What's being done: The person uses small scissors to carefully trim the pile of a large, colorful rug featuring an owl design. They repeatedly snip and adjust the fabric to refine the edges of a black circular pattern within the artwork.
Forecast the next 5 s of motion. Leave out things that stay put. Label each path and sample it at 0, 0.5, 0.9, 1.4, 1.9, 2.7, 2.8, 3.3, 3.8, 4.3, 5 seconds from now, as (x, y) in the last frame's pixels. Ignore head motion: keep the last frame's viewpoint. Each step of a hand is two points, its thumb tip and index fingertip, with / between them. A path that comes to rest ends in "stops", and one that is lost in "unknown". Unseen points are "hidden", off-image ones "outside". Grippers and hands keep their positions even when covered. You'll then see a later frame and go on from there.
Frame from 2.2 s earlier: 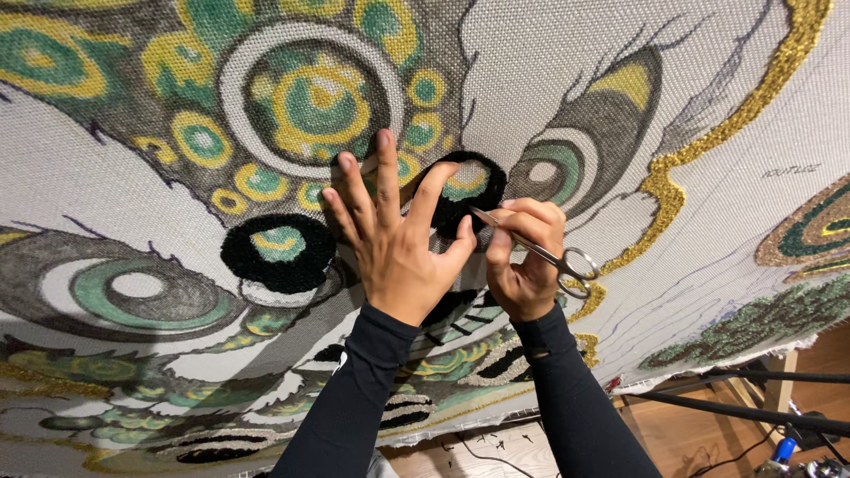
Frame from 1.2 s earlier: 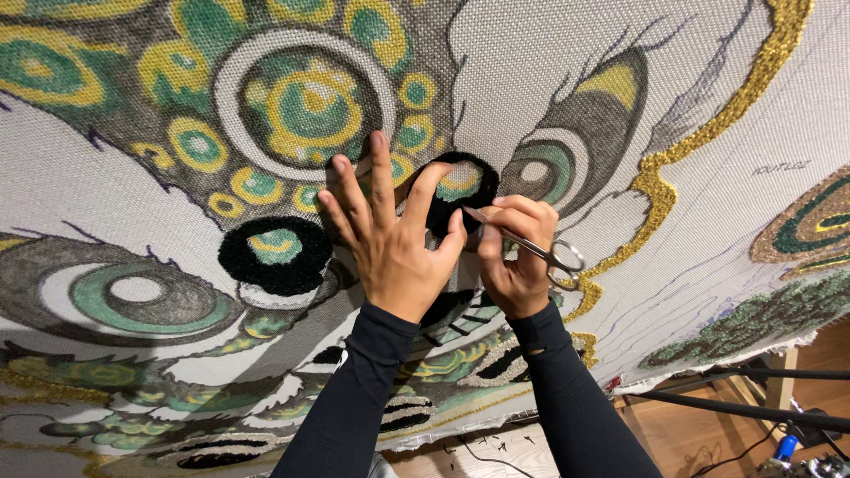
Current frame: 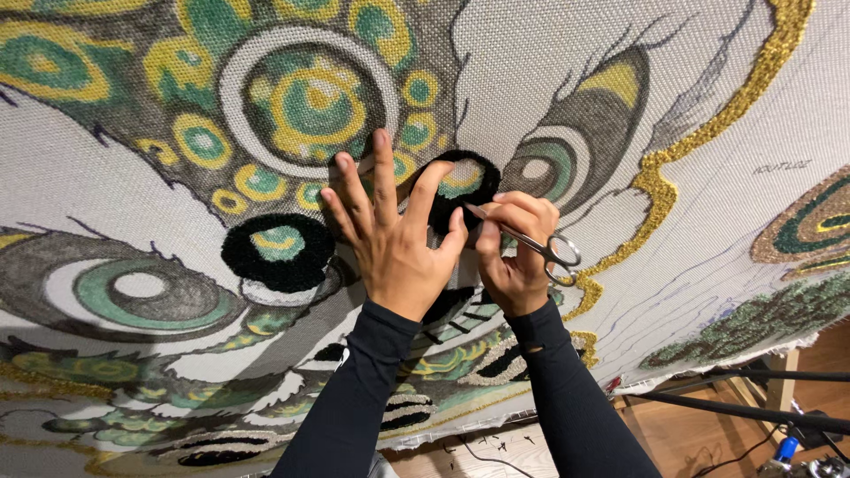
small silver scissors: (523, 239) (535, 241) (538, 242) (537, 242) (522, 237) (529, 245) (536, 249) (521, 242) (530, 245) (539, 249) (542, 248)
right hand: (490, 220)/(495, 213) (498, 223)/(502, 217) (502, 222)/(505, 216) (497, 225)/(503, 215) (487, 216)/(490, 209) (496, 223)/(498, 216) (502, 228)/(508, 221) (484, 223)/(489, 213) (498, 225)/(499, 218) (503, 230)/(508, 223) (505, 230)/(510, 221)

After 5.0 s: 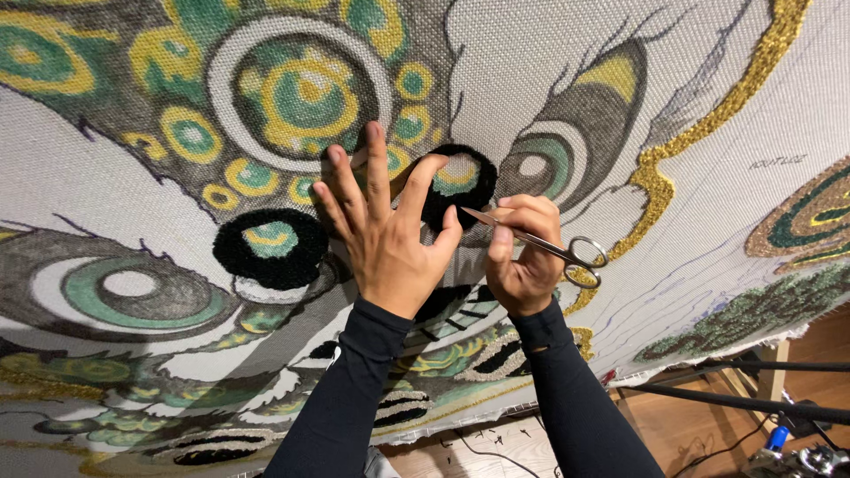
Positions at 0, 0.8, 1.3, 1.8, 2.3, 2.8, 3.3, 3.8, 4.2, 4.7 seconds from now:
small silver scissors: (537, 242) (522, 239) (514, 238) (582, 244) (585, 254) (578, 290) (568, 289) (569, 268) (554, 250) (517, 258)
left hand: (448, 208)/(437, 163) (448, 210)/(439, 164) (452, 218)/(438, 164) (464, 242)/(440, 176) (432, 267)/(401, 200) (474, 356)/(499, 326) (484, 326)/(497, 315) (454, 268)/(473, 233) (453, 236)/(452, 176) (461, 228)/(454, 172)
right hand: (499, 224)/(504, 215) (490, 219)/(493, 213) (481, 219)/(482, 210) (549, 232)/(558, 221) (557, 244)/(563, 238) (558, 281)/(561, 273) (554, 280)/(559, 272) (554, 262)/(552, 250) (525, 240)/(532, 230) (483, 239)/(490, 228)

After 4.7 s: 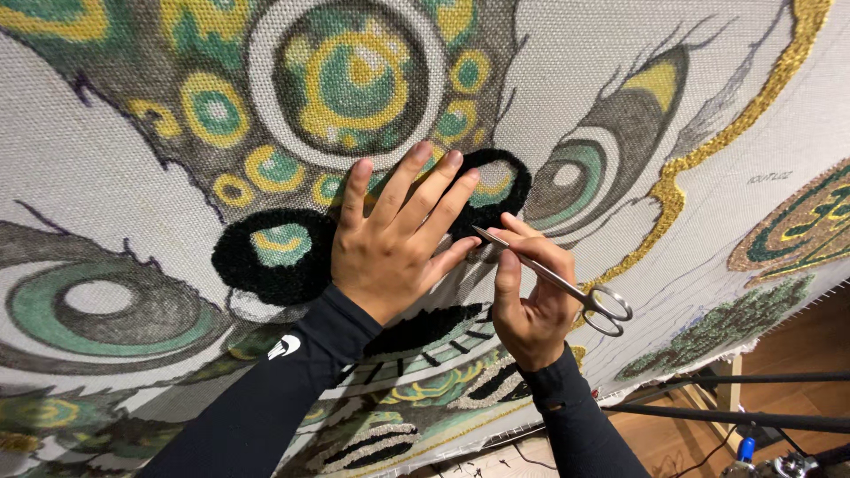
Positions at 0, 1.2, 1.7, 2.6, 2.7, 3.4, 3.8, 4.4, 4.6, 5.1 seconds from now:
small silver scissors: (550, 276) (556, 273) (537, 260) (531, 253) (536, 252) (528, 250) (537, 255) (540, 249) (540, 254) (538, 256)
left hand: (474, 239)/(473, 172) (460, 235)/(461, 193) (451, 246)/(453, 221) (445, 257)/(457, 211) (447, 257)/(457, 209) (448, 264)/(458, 215) (447, 262)/(458, 210) (448, 267)/(465, 218) (450, 270)/(461, 216) (452, 274)/(465, 219)
right hand: (507, 253)/(517, 240) (509, 243)/(522, 236) (495, 232)/(499, 219) (489, 225)/(494, 217) (495, 228)/(498, 218) (486, 225)/(491, 219) (494, 229)/(498, 217) stops

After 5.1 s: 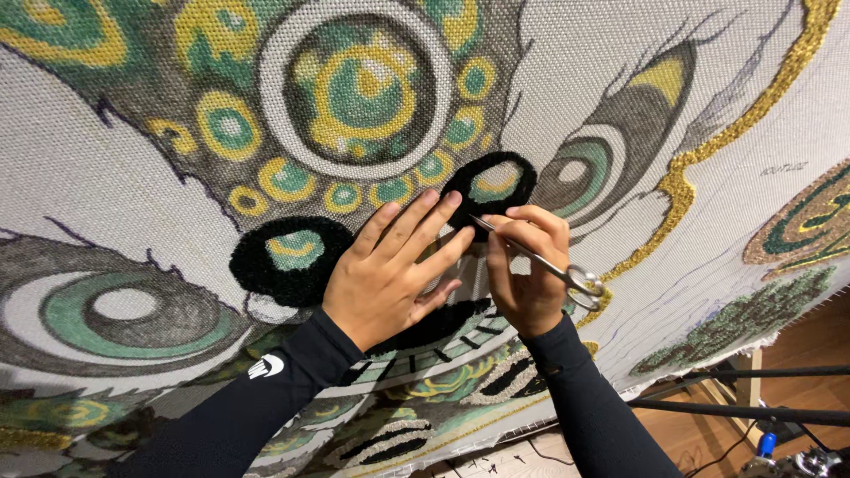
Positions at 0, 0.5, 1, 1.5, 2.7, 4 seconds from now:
small silver scissors: (535, 258) (549, 269) (543, 269) (546, 265) (551, 261) (536, 259)
right hand: (493, 231)/(499, 225) (505, 243)/(515, 233) (501, 238)/(504, 227) (503, 235)/(514, 225) (507, 236)/(514, 228) (495, 231)/(501, 224)

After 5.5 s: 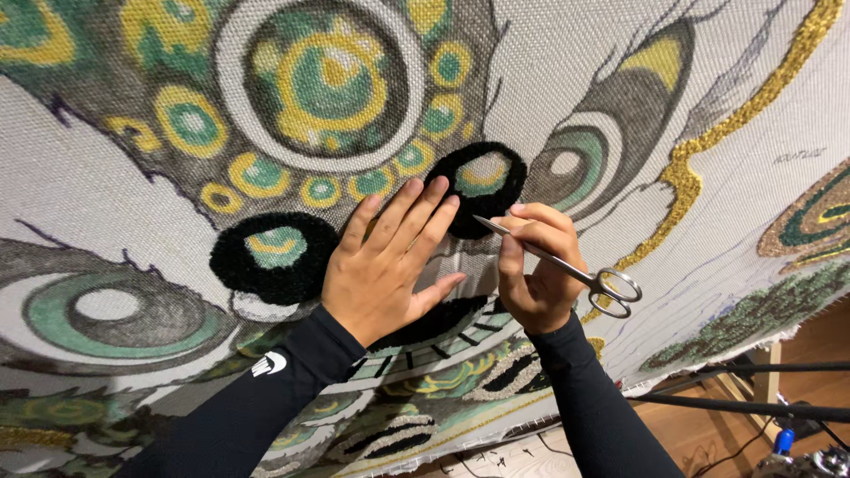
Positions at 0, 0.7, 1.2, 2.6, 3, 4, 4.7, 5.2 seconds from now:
small silver scissors: (555, 262) (545, 265) (527, 255) (529, 255) (539, 259) (536, 254) (529, 252) (529, 253)
right hand: (508, 235)/(518, 229) (500, 234)/(510, 225) (487, 227)/(492, 219) (487, 228)/(490, 220) (496, 233)/(503, 222) (492, 226)/(497, 215) (486, 224)/(491, 216) (485, 227)/(491, 217)

